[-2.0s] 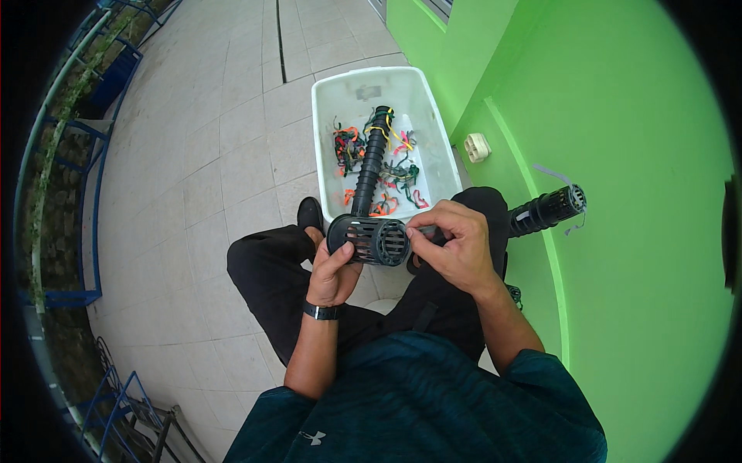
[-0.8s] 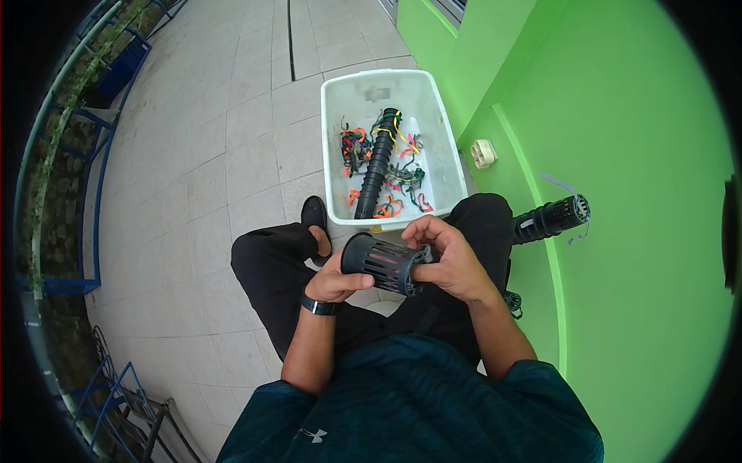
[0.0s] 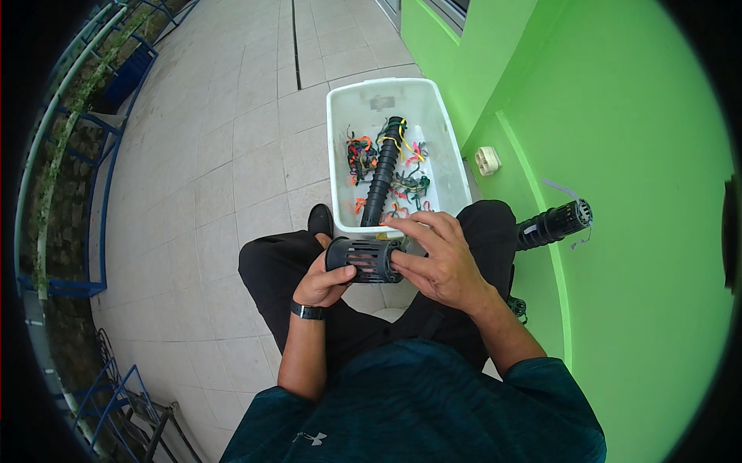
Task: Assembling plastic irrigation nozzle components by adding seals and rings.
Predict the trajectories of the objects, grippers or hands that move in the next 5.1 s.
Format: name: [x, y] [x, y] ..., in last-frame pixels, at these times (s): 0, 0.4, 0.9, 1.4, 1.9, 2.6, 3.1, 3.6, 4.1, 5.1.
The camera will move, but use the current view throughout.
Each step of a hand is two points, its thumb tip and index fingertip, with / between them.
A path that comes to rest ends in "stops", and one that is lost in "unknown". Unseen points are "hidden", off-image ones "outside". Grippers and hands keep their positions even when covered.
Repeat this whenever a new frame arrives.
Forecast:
black slotted plastic cup: [364, 260] [369, 263] [371, 251] [369, 246] [367, 245] [389, 229] [412, 217] [569, 295] [518, 306] hidden
short stack of black cups: hidden hidden hidden hidden hidden hidden hidden [398, 261] [398, 261] [387, 281]
grey fabric strip: [406, 244] [403, 246] [405, 236] [405, 247] [392, 245] [380, 239] [395, 237] [547, 287] [511, 299] hidden
left hand: [348, 269]/[364, 246] [352, 268]/[365, 248] [360, 240]/[372, 234] [347, 238]/[367, 231] [346, 240]/[359, 230] [361, 237]/[351, 229] [387, 241]/[379, 243] [402, 246]/[398, 242] [357, 238]/[356, 241] [395, 273]/[375, 273]
right hand: [400, 269]/[399, 259] [399, 276]/[398, 268] [420, 243]/[409, 240] [405, 250]/[400, 241] [389, 255]/[387, 250] [383, 261]/[390, 245] [399, 247]/[410, 231] [550, 303]/[580, 287] [511, 313]/[530, 301] [428, 186]/[432, 183]

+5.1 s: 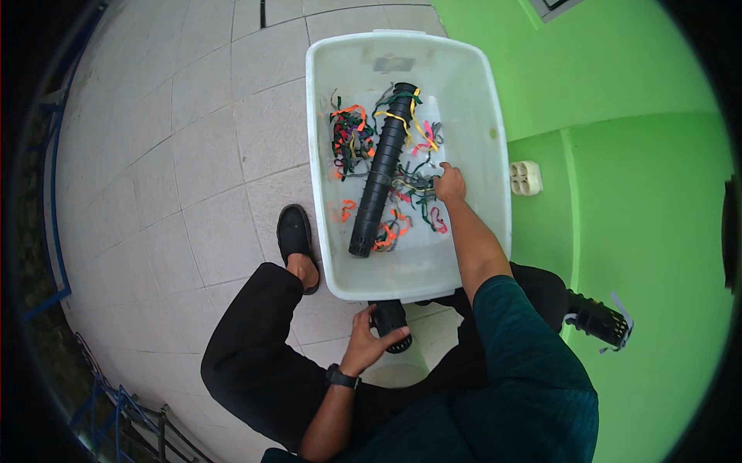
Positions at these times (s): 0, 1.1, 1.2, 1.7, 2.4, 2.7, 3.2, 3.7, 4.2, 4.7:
black slotted plastic cup: hidden hidden hidden hidden [409, 335] [528, 374] [521, 382] [480, 396] [431, 388] [422, 392]
short stack of black cups: [390, 324] [402, 342] [402, 342] [402, 342] [405, 345] [407, 346] [408, 366] outside stops
green fabric strip: [427, 185] [491, 354] [492, 370] [459, 362] [428, 354] [540, 382] [533, 393] [499, 400] [513, 402] [497, 403]
left hand: [406, 331]/[373, 309] [435, 368]/[429, 366] [415, 379]/[408, 385] [372, 322]/[353, 294] [411, 342]/[397, 310] [396, 324]/[383, 295] [393, 322]/[374, 294] [380, 339]/[367, 313] [412, 406]/[425, 362] [396, 411]/[411, 369]
right hand: [438, 177]/[442, 173] [537, 352]/[523, 348] [558, 357]/[541, 360] [503, 346]/[513, 339] [419, 366]/[444, 321] [517, 390]/[560, 353] [510, 398]/[552, 364] [470, 413]/[513, 370] [495, 418]/[494, 395] [497, 410]/[493, 399]

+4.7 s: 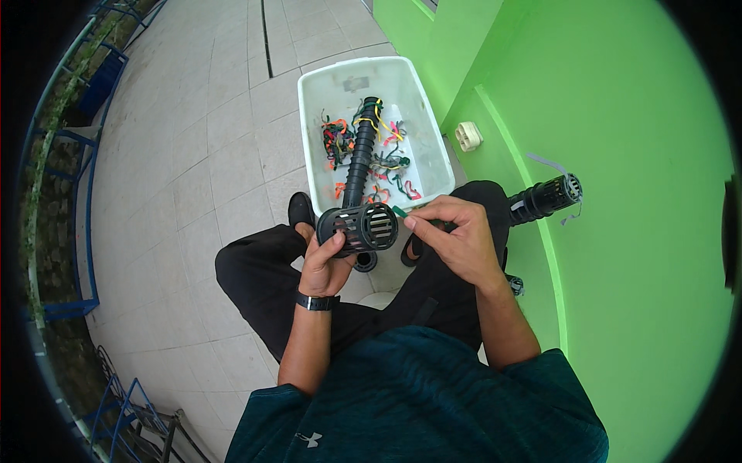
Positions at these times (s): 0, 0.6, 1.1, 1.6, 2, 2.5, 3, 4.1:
black slotted plastic cup: [358, 229] [361, 233] [366, 238] [371, 237] [367, 232] [369, 233] [362, 232] [393, 213]
green fabric strip: [413, 219] [423, 221] [432, 221] [429, 227] [414, 226] [410, 229] [400, 224] [400, 237]
left hand: [334, 234]/[348, 211] [342, 242]/[350, 216] [353, 252]/[361, 220] [362, 264]/[371, 223] [357, 256]/[365, 219] [353, 240]/[364, 218] [345, 239]/[356, 216] [364, 231]/[345, 209]
right hand: [413, 221]/[410, 219] [416, 225]/[419, 220] [411, 231]/[413, 227] [412, 226]/[420, 217] [404, 235]/[417, 224] [410, 231]/[407, 225] [410, 225]/[403, 221] [383, 245]/[390, 231]

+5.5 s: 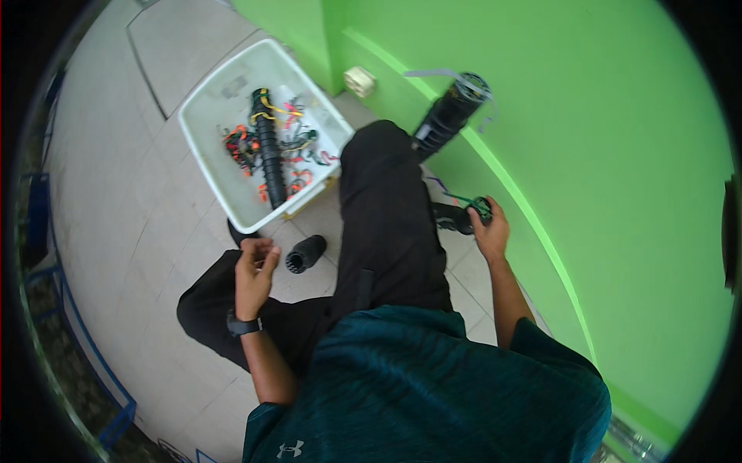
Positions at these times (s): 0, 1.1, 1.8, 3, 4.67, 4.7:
black slotted plastic cup: [478, 213] hidden hidden [462, 222] stops
black slotted plastic cup: hidden hidden hidden [311, 235] [265, 232] [268, 232]
short stack of black cups: [306, 253] [330, 255] [312, 249] [307, 223] [291, 262] [291, 262]
grey fabric strip: hidden hidden [296, 142] [300, 231] [264, 218] [266, 219]
left hand: [279, 250]/[274, 243] [335, 250]/[320, 262] [295, 237]/[307, 238] [300, 221]/[310, 217] [252, 232]/[255, 222] [254, 233]/[257, 223]
right hand: [473, 211]/[491, 199] [310, 176]/[315, 168] [284, 159]/[293, 145] [305, 250]/[307, 223] [292, 227]/[295, 186] [297, 223]/[294, 195]

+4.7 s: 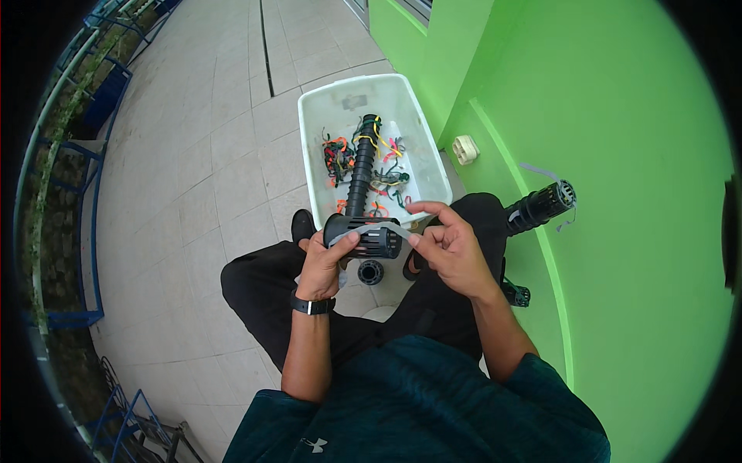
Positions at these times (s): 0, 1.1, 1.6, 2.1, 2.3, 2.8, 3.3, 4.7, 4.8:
black slotted plastic cup: [364, 237] [321, 238] [325, 242] [337, 248] [340, 248] [347, 266] [330, 259] [326, 245] [327, 246]
grey fabric strip: [373, 226] [402, 228] [392, 229] [400, 232] [392, 234] [391, 250] [376, 240] hidden hidden
left hand: [353, 231]/[356, 225] [303, 254]/[306, 220] [314, 261]/[313, 223] [322, 269]/[331, 228] [333, 277]/[336, 232] [333, 294]/[341, 243] [319, 285]/[326, 240] [312, 255]/[320, 231] [311, 257]/[318, 230]
right hand: [407, 240]/[408, 217] [378, 229]/[376, 217] [372, 229]/[377, 221] [376, 230]/[374, 223] [379, 233]/[380, 220] [367, 277]/[356, 235] [371, 269]/[365, 259] [354, 249]/[353, 244] [351, 251]/[348, 248]

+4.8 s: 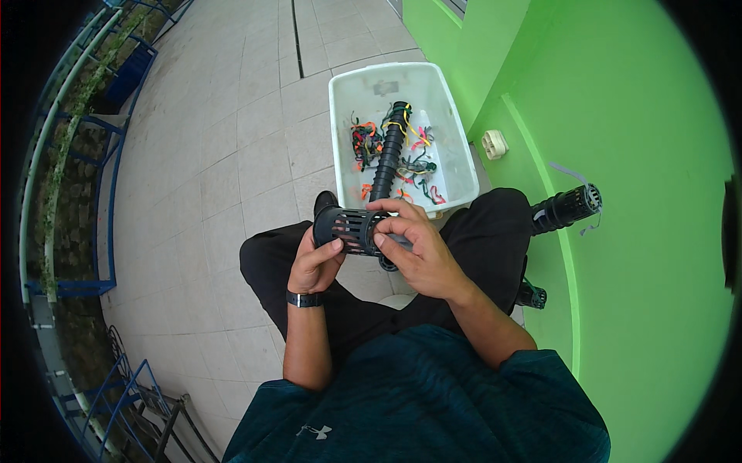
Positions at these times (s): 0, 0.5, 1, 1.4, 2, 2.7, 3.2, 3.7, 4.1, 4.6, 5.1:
black slotted plastic cup: [354, 231] [375, 212] [428, 214] [579, 282] [539, 294] [539, 294] hidden hidden hidden hidden hidden
black slotted plastic cup: hidden hidden hidden hidden hidden [385, 256] [383, 192] [297, 142] [305, 128] [310, 115] [325, 105]
short stack of black cups: [388, 264] [388, 264] [388, 264] [388, 264] [388, 264] [381, 245] [374, 236] stops
grey fabric strip: hidden [382, 231] [400, 218] [573, 258] [535, 288] hidden hidden hidden hidden hidden hidden
orange fabric strip: hidden hidden hidden [398, 202] [398, 202] [398, 202] [398, 202] [398, 202] [400, 220] [421, 119] [423, 117]
left hand: [337, 242]/[346, 215] [352, 225]/[346, 204] [366, 218]/[364, 224] [391, 235]/[387, 228] [371, 234]/[367, 243] [384, 245]/[394, 248] [357, 239]/[373, 255] [296, 139]/[302, 140] [294, 122]/[304, 125] [303, 105]/[311, 108] [320, 103]/[324, 101]
right hand: [379, 238]/[375, 235] [375, 254]/[378, 237] [418, 238]/[450, 198] [575, 286]/[601, 272] [539, 288]/[561, 276] [382, 263]/[390, 245] [375, 207]/[385, 177] [353, 168]/[353, 157] [403, 225]/[405, 221] [411, 131]/[411, 132] [431, 110]/[422, 109]

